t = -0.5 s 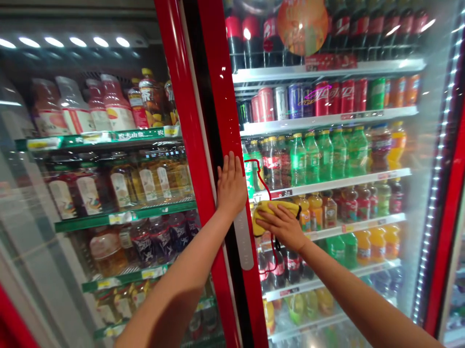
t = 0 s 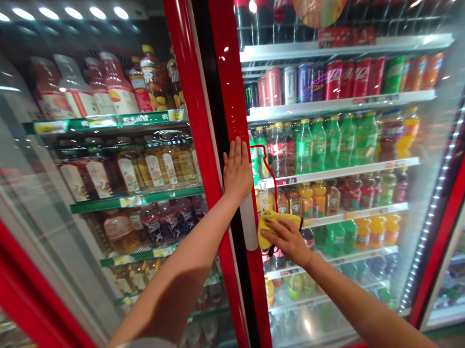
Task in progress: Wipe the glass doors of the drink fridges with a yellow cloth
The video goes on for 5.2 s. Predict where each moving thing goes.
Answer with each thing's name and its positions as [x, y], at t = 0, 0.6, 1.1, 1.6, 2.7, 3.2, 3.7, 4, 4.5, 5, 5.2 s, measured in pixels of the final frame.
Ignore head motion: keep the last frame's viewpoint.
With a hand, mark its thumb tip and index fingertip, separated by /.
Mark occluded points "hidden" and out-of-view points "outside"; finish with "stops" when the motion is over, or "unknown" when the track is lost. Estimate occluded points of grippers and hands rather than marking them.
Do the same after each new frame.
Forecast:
yellow cloth: [278, 229] [260, 213] [260, 230] [282, 220] [227, 27] outside [296, 0] [292, 23] [277, 36] [318, 47] [296, 65]
left hand: [246, 165]/[245, 138] [244, 164]/[247, 141] [252, 164]/[247, 142] [248, 167]/[245, 143] [228, 102]/[222, 72] [240, 82]/[236, 53] [244, 83]/[238, 57] [244, 91]/[240, 65] [234, 108]/[226, 82] [248, 111]/[245, 83] [258, 106]/[259, 77]
right hand: [272, 237]/[260, 233] [257, 223]/[243, 221] [257, 237]/[244, 232] [274, 228]/[264, 226] [213, 33]/[203, 25] outside [271, 14]/outside [268, 45]/[259, 29] [256, 52]/[249, 36] [294, 55]/[296, 35] [288, 70]/[280, 59]

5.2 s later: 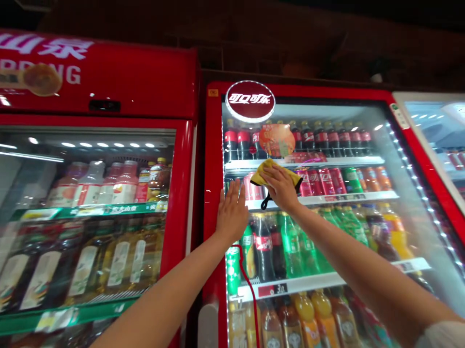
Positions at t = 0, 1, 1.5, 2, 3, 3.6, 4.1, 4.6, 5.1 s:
yellow cloth: [275, 176] [327, 141] [294, 133] [337, 137] [338, 152] [358, 142] [382, 141] [398, 141] [396, 133]
left hand: [244, 206]/[245, 184] [293, 167]/[289, 152] [292, 169]/[288, 156] [294, 169]/[291, 155] [316, 166]/[309, 152] [337, 165]/[332, 150] [350, 164]/[346, 149] [369, 162]/[364, 149] [370, 162]/[363, 150]
right hand: [269, 179]/[262, 172] [315, 148]/[308, 138] [286, 134]/[279, 126] [323, 138]/[325, 128] [335, 153]/[328, 142] [352, 148]/[343, 138] [372, 147]/[364, 136] [387, 147]/[380, 136] [386, 133]/[382, 124]

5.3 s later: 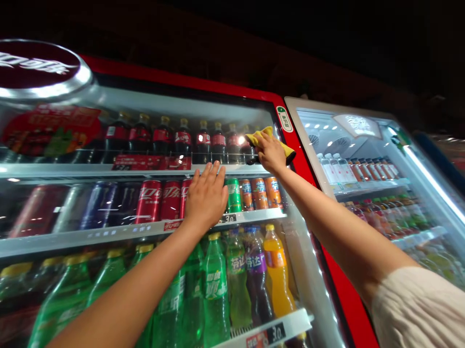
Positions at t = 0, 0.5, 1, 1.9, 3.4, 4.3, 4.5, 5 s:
yellow cloth: [267, 144] [263, 132] [270, 155] [293, 198] [417, 319] outside outside outside
left hand: [225, 186]/[224, 168] [227, 189]/[226, 168] [226, 189]/[222, 165] [229, 187]/[229, 161] outside/[386, 320] [402, 344]/[360, 309] [397, 346]/[361, 309] outside/[381, 319]
right hand: [259, 149]/[254, 137] [247, 134]/[244, 126] [256, 160]/[250, 153] [290, 210]/[272, 204] [440, 345]/[409, 323] outside outside outside

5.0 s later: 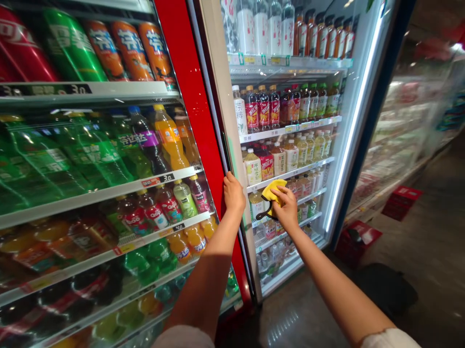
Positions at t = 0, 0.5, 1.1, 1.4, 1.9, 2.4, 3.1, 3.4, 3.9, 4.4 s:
yellow cloth: [274, 192] [286, 206] [347, 229] [373, 239] outside hidden hidden hidden hidden hidden
white-framed glass fridge door: [287, 140] [297, 139] [330, 148] [337, 154] [386, 162] outside outside outside outside outside
left hand: [238, 186]/[230, 174] [263, 205]/[259, 190] [324, 241]/[330, 208] [323, 233]/[335, 214] [388, 259]/[444, 239] outside outside outside unknown
right hand: [275, 201]/[270, 191] [286, 217]/[282, 204] [318, 250]/[335, 224] [342, 261]/[356, 234] [427, 299]/[434, 280] unknown

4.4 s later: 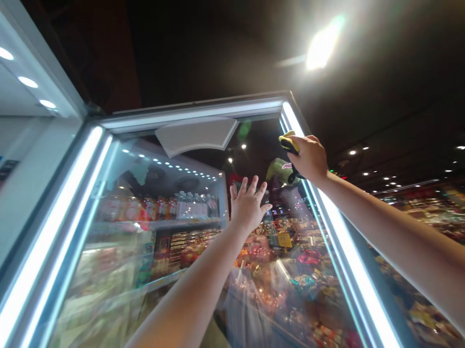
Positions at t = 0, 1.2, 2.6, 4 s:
yellow cloth: [291, 144] [281, 134] [235, 160] [232, 151]
left hand: [270, 205]/[267, 182] [236, 189]/[234, 171] [213, 201]/[207, 179] [200, 199]/[197, 179]
right hand: [288, 151]/[284, 140] [269, 138]/[267, 129] [230, 168]/[225, 157] [227, 160]/[220, 151]

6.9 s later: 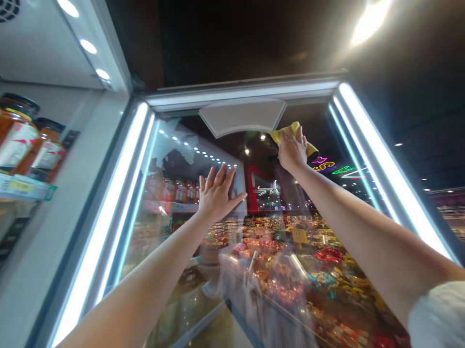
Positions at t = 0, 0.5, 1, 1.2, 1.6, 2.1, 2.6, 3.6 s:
yellow cloth: [292, 139] [260, 143] [218, 143] [202, 154] [186, 147] [168, 155] [157, 169] [181, 151]
left hand: [246, 193]/[235, 168] [218, 192]/[209, 171] [205, 199]/[193, 175] [205, 204]/[194, 178] [200, 208]/[189, 180] [188, 210]/[172, 186] [186, 217]/[169, 192] [168, 239]/[150, 217]
right hand: [279, 143]/[276, 132] [249, 145]/[244, 137] [210, 149]/[204, 141] [192, 163]/[185, 154] [178, 155]/[170, 147] [158, 163]/[153, 157] [144, 176]/[137, 174] [173, 162]/[166, 156]

